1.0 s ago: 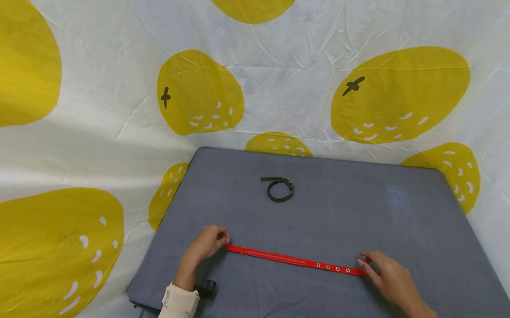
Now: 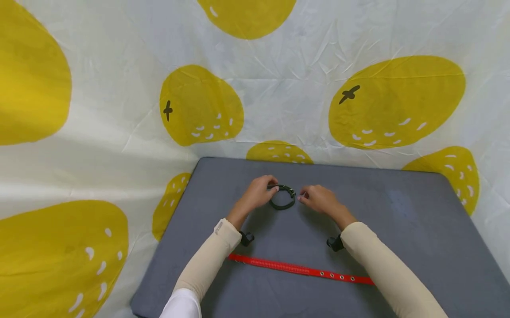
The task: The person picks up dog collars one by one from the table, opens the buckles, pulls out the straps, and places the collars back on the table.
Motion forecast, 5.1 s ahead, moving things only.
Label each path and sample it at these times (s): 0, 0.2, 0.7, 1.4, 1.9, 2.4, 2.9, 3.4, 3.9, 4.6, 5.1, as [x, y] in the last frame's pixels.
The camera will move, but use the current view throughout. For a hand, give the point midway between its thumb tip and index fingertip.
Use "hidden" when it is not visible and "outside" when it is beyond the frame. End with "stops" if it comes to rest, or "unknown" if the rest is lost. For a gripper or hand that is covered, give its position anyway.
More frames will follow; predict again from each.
dark green dog collar: [282, 197] [283, 197] [284, 198] [287, 201] [291, 204] [292, 208] [289, 211] [291, 215] [290, 217] [289, 219] [287, 221]
left hand: [284, 186] [286, 184] [283, 192] [288, 194] [294, 195] [293, 202] [296, 210] [298, 213] [296, 214] [293, 215] [295, 220]
right hand: [305, 199] [300, 194] [297, 195] [297, 193] [305, 196] [304, 206] [301, 213] [301, 216] [302, 216] [303, 218] [301, 223]

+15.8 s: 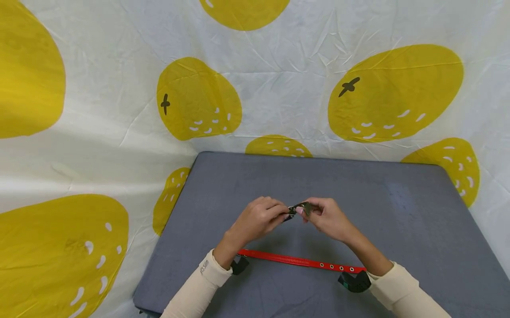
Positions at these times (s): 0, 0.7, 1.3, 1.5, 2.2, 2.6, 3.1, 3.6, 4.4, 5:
left hand: [294, 217] [291, 210] [287, 208] [286, 206] [289, 212] [285, 209] [288, 211] [287, 211] [289, 211] [291, 215]

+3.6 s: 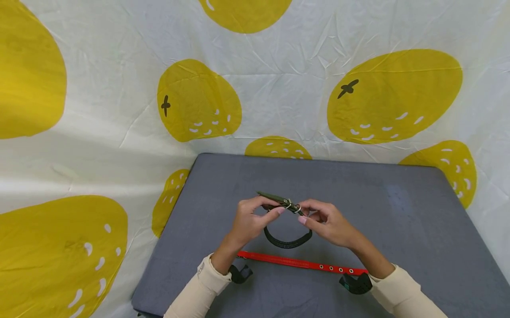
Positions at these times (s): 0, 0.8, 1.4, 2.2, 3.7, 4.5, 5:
dark green dog collar: [288, 218] [289, 218] [289, 221] [290, 221] [293, 223] [292, 226] [295, 230]
left hand: [287, 211] [289, 212] [292, 215] [290, 216] [296, 219] [299, 226] [300, 228]
right hand: [303, 218] [305, 218] [305, 220] [307, 219] [309, 223] [307, 226] [307, 231]

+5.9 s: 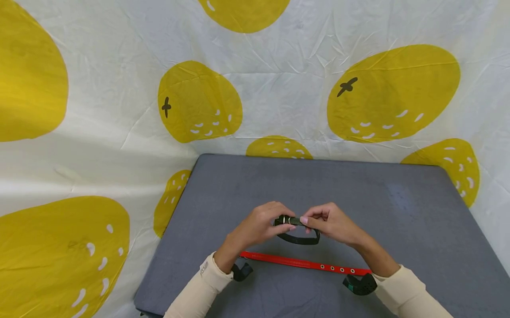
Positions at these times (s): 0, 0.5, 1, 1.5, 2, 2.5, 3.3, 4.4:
dark green dog collar: [296, 229] [295, 227] [296, 226] [297, 225] [297, 224] [299, 226] [299, 219] [302, 217]
left hand: [300, 227] [299, 227] [298, 224] [296, 221] [292, 218] [284, 213] [262, 201] [242, 208]
right hand: [309, 226] [309, 225] [311, 225] [312, 222] [315, 219] [328, 206] [346, 200] [361, 210]

